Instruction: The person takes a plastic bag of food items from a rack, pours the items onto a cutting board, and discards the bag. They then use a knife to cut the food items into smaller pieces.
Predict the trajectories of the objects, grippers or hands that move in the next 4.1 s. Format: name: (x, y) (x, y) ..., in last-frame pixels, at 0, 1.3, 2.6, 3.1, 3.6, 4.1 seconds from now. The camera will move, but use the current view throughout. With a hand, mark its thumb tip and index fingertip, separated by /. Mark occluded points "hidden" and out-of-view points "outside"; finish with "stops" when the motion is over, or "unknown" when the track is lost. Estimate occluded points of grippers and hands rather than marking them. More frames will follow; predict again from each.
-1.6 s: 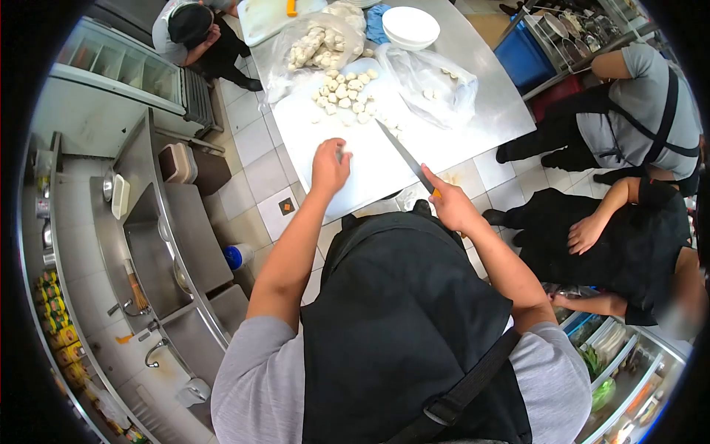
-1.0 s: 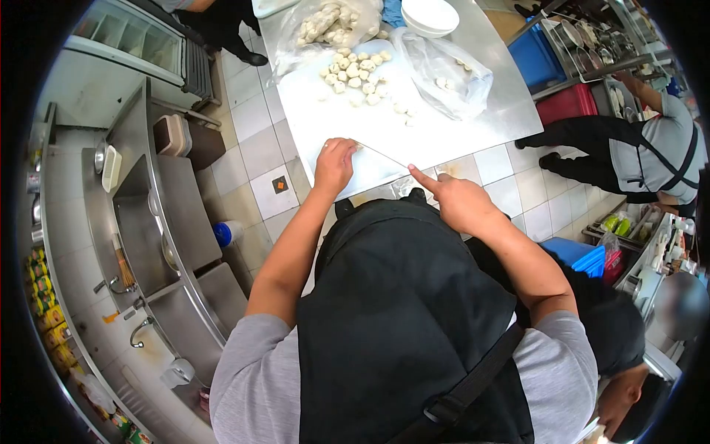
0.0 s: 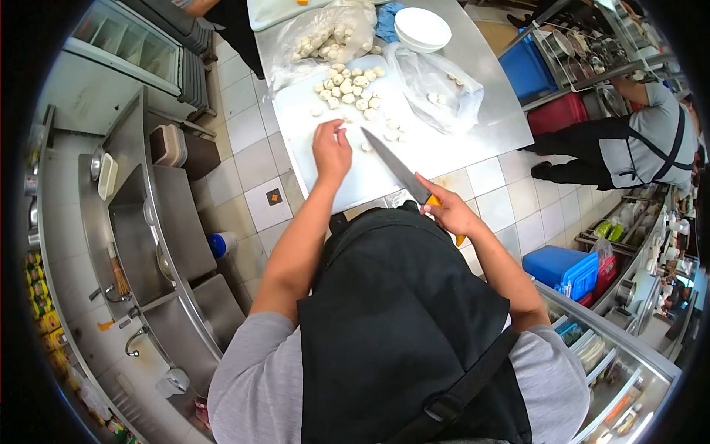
large knife with orange handle: (410, 182) (391, 169) (400, 180) (422, 179) (403, 185) (392, 185)
small white food ball: (346, 123) (345, 150) (338, 150) hidden hidden hidden
small white food ball: (317, 110) (317, 110) (317, 110) (317, 110) (321, 113) (325, 126)
left hand: (342, 133)/(344, 123) (339, 155)/(341, 149) (338, 155)/(336, 146) (370, 137)/(371, 123) (322, 118)/(322, 108) (321, 131)/(322, 118)
right hand: (426, 212)/(416, 176) (420, 196)/(413, 181) (393, 203)/(395, 195) (427, 196)/(423, 189) (417, 209)/(419, 196) (376, 204)/(388, 196)

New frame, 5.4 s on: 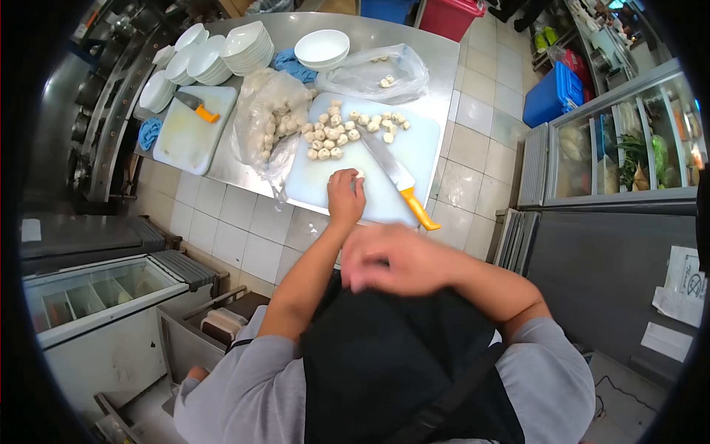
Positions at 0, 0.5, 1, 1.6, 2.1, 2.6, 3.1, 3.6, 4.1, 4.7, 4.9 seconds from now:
large knife with orange handle: (399, 178) (399, 178) (399, 178) (399, 178) (399, 178) (399, 178) (399, 178) (397, 177) (416, 202) stops
small white food ball: (359, 175) (359, 178) (361, 177) (359, 176) (359, 176) (359, 176) (359, 175) (368, 182) (369, 182) (376, 184) (375, 185)
left hand: (360, 180)/(356, 174) (360, 184)/(357, 176) (361, 182)/(358, 175) (360, 181)/(356, 175) (360, 181)/(357, 175) (360, 182)/(356, 175) (360, 182)/(356, 175) (368, 188)/(365, 182) (368, 188)/(366, 180) (372, 188)/(370, 185) (371, 189)/(370, 185)
right hand: (365, 279)/(363, 269) (302, 443)/(278, 416) outside/(347, 440) outside/(365, 442) outside outside (416, 380)/(410, 372) (409, 213)/(414, 186) (434, 231)/(429, 212) (439, 239)/(434, 223) (440, 241)/(434, 221)

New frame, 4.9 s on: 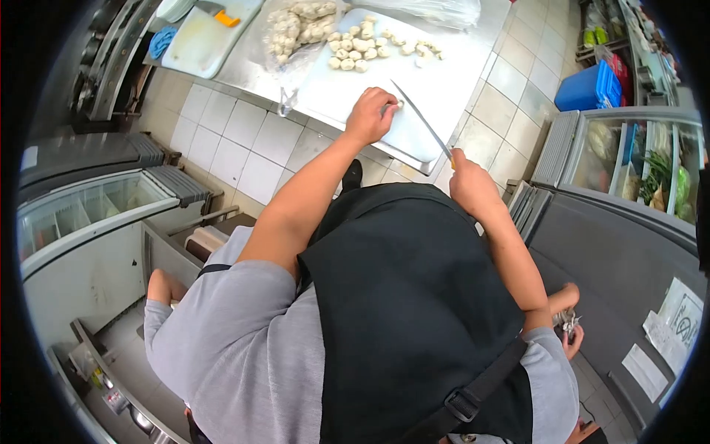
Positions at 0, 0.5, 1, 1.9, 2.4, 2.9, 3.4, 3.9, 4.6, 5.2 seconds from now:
large knife with orange handle: (436, 137) (436, 139) (437, 144) (429, 139) (435, 155) (450, 130) (447, 129) (443, 141) (428, 136) (429, 138)
small white food ball: (398, 104) (396, 104) (392, 99) (394, 107) (371, 56) hidden hidden hidden hidden hidden
small white food ball: hidden hidden hidden hidden hidden hidden (431, 108) (425, 108) (416, 108) (424, 101)
left hand: (393, 107)/(394, 103) (390, 109)/(392, 105) (390, 108)/(393, 103) (393, 108)/(394, 105) (371, 59)/(372, 53) (384, 61)/(389, 56) (404, 115)/(405, 104) (402, 113)/(403, 108) (402, 112)/(402, 107) (410, 53)/(410, 44)
right hand: (460, 178)/(456, 156) (460, 174)/(454, 154) (463, 181)/(460, 163) (443, 164)/(444, 153) (452, 182)/(453, 168) (454, 158)/(459, 147) (454, 160)/(458, 148) (465, 181)/(462, 165) (450, 173)/(448, 158) (436, 171)/(439, 152)

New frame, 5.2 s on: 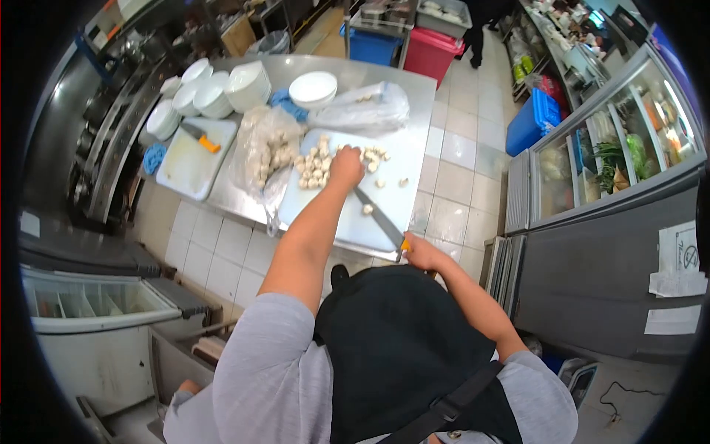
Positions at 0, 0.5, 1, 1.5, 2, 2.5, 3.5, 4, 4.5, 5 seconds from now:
large knife with orange handle: (390, 230) (391, 231) (397, 233) (417, 243) (415, 249) (409, 246) (399, 245) (402, 249) (397, 232) (400, 237)
small white food ball: hidden (355, 177) (340, 215) (364, 219) (352, 211) (361, 219) hidden hidden hidden hidden
small white food ball: hidden hidden hidden hidden hidden hidden hidden (351, 173) (358, 213) (356, 215)
left hand: (360, 162)/(358, 154) (351, 180)/(353, 173) (343, 220)/(337, 213) (363, 224)/(359, 213) (353, 216)/(347, 206) (358, 223)/(359, 217) (344, 162)/(348, 150) (350, 181)/(348, 169) (356, 218)/(355, 212) (352, 220)/(354, 215)
right hand: (403, 256)/(402, 239) (403, 254)/(402, 238) (416, 257)/(417, 244) (436, 269)/(437, 258) (433, 276)/(434, 265) (439, 270)/(435, 261) (417, 268)/(417, 257) (417, 272)/(417, 259) (419, 256)/(417, 245) (432, 263)/(423, 248)

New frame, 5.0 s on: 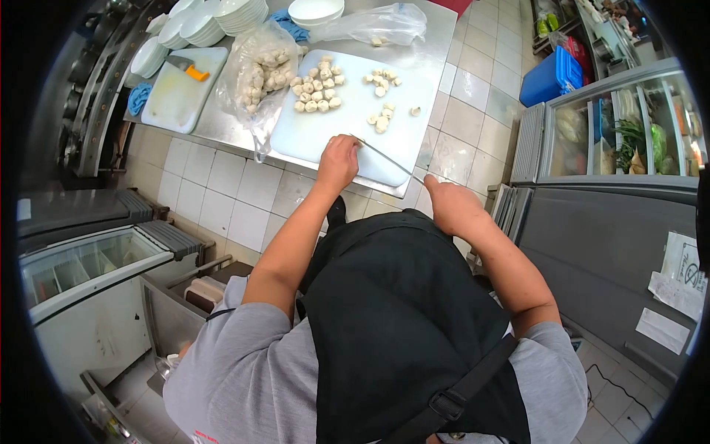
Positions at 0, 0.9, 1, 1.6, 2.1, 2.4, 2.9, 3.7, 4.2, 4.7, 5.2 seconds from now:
large knife with orange handle: (408, 172) (426, 165) (429, 160) (448, 128) (433, 68) (450, 71) (442, 110) (405, 130) (441, 71) (462, 113) (422, 107)
handful of cut white food balls: hidden (380, 120) (380, 120) (380, 120) (380, 120) (380, 120) (390, 97) (378, 100) (380, 31) (374, 49) (374, 49)
left hand: (354, 148)/(356, 143) (394, 156)/(380, 135) (393, 156)/(377, 132) (390, 153)/(359, 124) (392, 145)/(345, 120) (401, 141)/(355, 112) (415, 104)/(380, 65) (386, 93)/(376, 86) (385, 32)/(377, 29) (384, 98)/(377, 87) (382, 135)/(340, 115)
right hand: (442, 205)/(434, 187) (456, 189)/(446, 167) (459, 185)/(448, 162) (482, 152)/(468, 127) (460, 78)/(443, 67) (472, 92)/(457, 74) (459, 127)/(448, 118) (424, 140)/(410, 132) (458, 85)/(447, 83) (484, 133)/(473, 121) (447, 122)/(433, 107)

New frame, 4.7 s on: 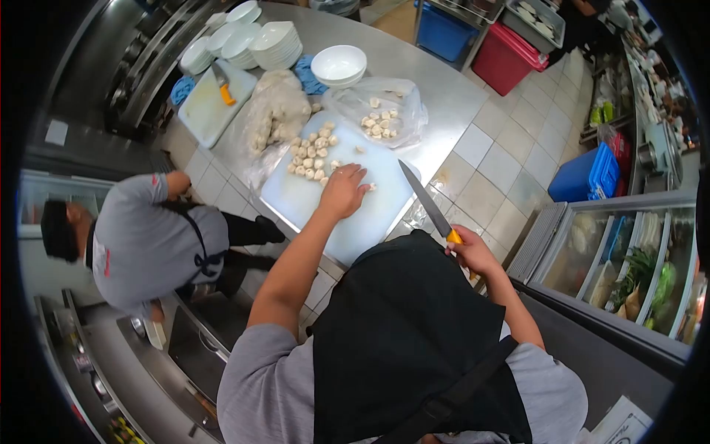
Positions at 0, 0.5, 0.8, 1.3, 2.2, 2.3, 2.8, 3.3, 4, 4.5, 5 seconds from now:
large knife with orange handle: (437, 218) (397, 203) (408, 212) (401, 189) (393, 227) (396, 218) (427, 143) (397, 201) (395, 217) (391, 224) (381, 217)
few cut white food balls: hidden (335, 183) (335, 183) (335, 183) (359, 198) (358, 187) (381, 125) hidden hidden hidden hidden
left hand: (363, 185)/(361, 171) (352, 218)/(319, 190) (347, 205)/(316, 181) (349, 208)/(334, 183) (367, 206)/(352, 185) (369, 194)/(352, 173) (341, 167)/(331, 154) (337, 179)/(326, 172) (344, 211)/(340, 204) stops
right hand: (450, 245)/(447, 228) (416, 225)/(408, 205) (429, 236)/(421, 216) (438, 209)/(418, 193) (409, 245)/(401, 227) (411, 238)/(403, 220) (435, 172)/(436, 147) (413, 229)/(413, 214) (415, 241)/(417, 231) (424, 245)/(420, 234) (413, 236)/(409, 226)

